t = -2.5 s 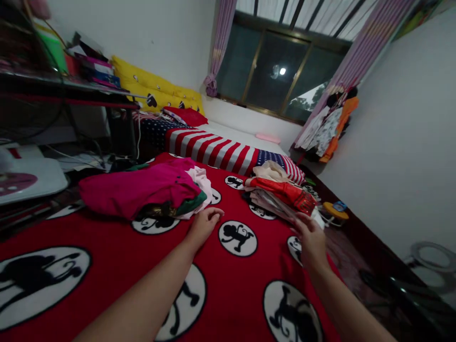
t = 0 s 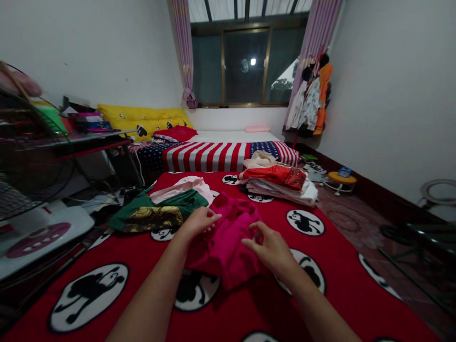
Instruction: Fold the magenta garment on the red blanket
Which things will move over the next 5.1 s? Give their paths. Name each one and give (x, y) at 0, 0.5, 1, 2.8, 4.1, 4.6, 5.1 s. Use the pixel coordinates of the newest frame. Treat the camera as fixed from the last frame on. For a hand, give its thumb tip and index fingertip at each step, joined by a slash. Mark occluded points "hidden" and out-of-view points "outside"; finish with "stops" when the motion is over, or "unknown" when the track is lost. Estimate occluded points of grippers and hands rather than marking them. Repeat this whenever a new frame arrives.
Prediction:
magenta shirt: (229, 237) (224, 257) (225, 263) (254, 224) (265, 250) (241, 287) (248, 277)
left hand: (225, 215)/(218, 220) (224, 226)/(223, 217) (228, 211)/(230, 208) (178, 180)/(178, 173) (133, 189)/(151, 199) (221, 212)/(229, 210) (239, 231)/(236, 215)
right hand: (243, 240)/(247, 229) (240, 300)/(236, 298) (249, 242)/(244, 219) (305, 204)/(316, 189) unknown

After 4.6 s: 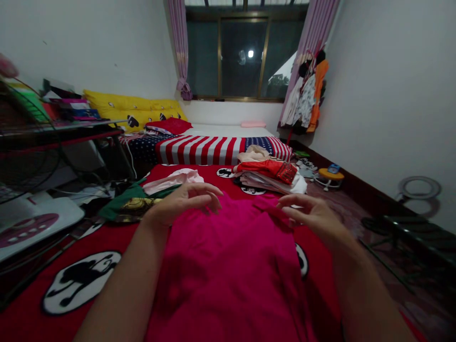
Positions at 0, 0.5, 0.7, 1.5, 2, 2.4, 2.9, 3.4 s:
magenta shirt: (232, 266) (239, 262) (241, 265) (248, 266) (247, 255) (243, 264) stops
left hand: (215, 200)/(223, 199) (232, 221)/(230, 207) (232, 220)/(228, 207) (236, 223)/(229, 207) unknown
right hand: (282, 210)/(279, 206) (297, 207)/(306, 197) (295, 213)/(296, 220) (325, 266)/(321, 270) (281, 208)/(276, 205) (277, 222)/(268, 213) (278, 197)/(274, 189) (275, 208)/(282, 199)

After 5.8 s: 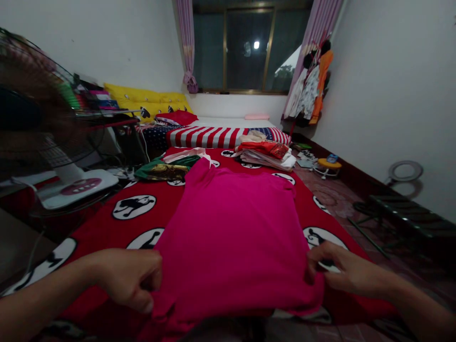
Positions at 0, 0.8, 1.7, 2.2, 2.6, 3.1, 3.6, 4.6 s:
magenta shirt: (239, 236) (247, 226) (244, 222) (250, 232) (247, 228) (247, 228) (242, 214) (239, 214)
left hand: (144, 311)/(134, 295) (257, 195)/(254, 186) (254, 195)/(254, 185) unknown

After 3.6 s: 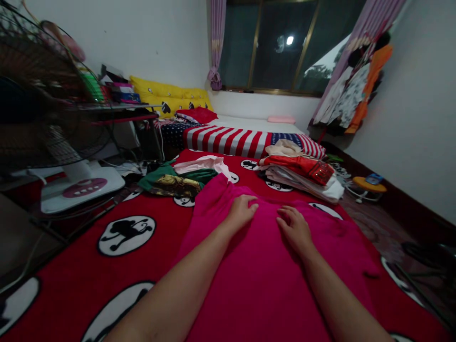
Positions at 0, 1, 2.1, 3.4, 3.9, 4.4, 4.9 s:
magenta shirt: (264, 256) (262, 260) (266, 256) (260, 279) (262, 300) (264, 297) (272, 310)
left hand: (256, 204)/(259, 198) (205, 179)/(200, 166) (238, 186)/(239, 183) (236, 226)/(238, 211) (199, 244)/(203, 231) (200, 239)/(197, 226) (194, 245)/(192, 239)
right hand: (278, 218)/(276, 212) (280, 218)/(276, 215) (318, 205)/(320, 201) (304, 234)/(302, 220) (358, 284)/(348, 273) (378, 337)/(359, 318) outside

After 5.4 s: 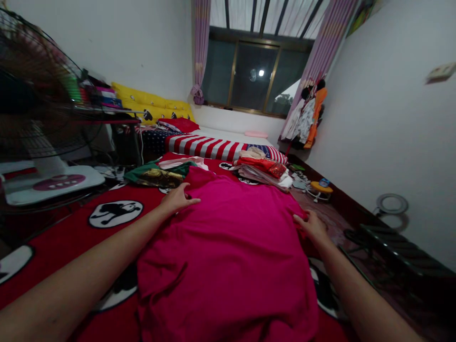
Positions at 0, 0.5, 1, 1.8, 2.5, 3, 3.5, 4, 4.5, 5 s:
magenta shirt: (232, 247) (237, 249) (230, 241) (221, 233) (255, 231) (262, 228) (262, 223) (260, 225) (250, 215) (256, 212)
left hand: (197, 200)/(189, 186) (189, 202)/(185, 195) (165, 249)/(158, 248) (149, 254)/(150, 254) (246, 295)/(223, 285) (237, 218)/(234, 202) (239, 220)/(237, 207) stops
right hand: (293, 215)/(299, 211) (285, 207)/(284, 198) (222, 202)/(218, 202) (196, 178)/(198, 178) (242, 183)/(244, 185) (243, 192)/(247, 186) (244, 193)/(246, 187) (252, 198)/(248, 195) (224, 170)/(229, 175) (224, 176)/(226, 176)

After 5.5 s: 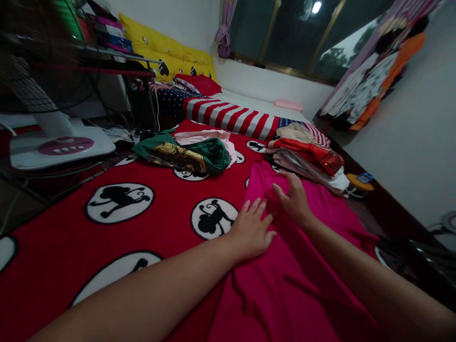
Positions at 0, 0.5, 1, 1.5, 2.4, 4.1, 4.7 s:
magenta shirt: (296, 252) (303, 291) (308, 300) (306, 305) hidden (299, 310) (277, 281)
left hand: (278, 233)/(275, 214) (252, 216)/(251, 216) (235, 294)/(220, 303) (221, 297)/(206, 303) (279, 227)/(271, 204) unknown
right hand: (274, 183)/(275, 175) (291, 258)/(281, 255) (250, 213)/(242, 204) (253, 212)/(250, 206) unknown

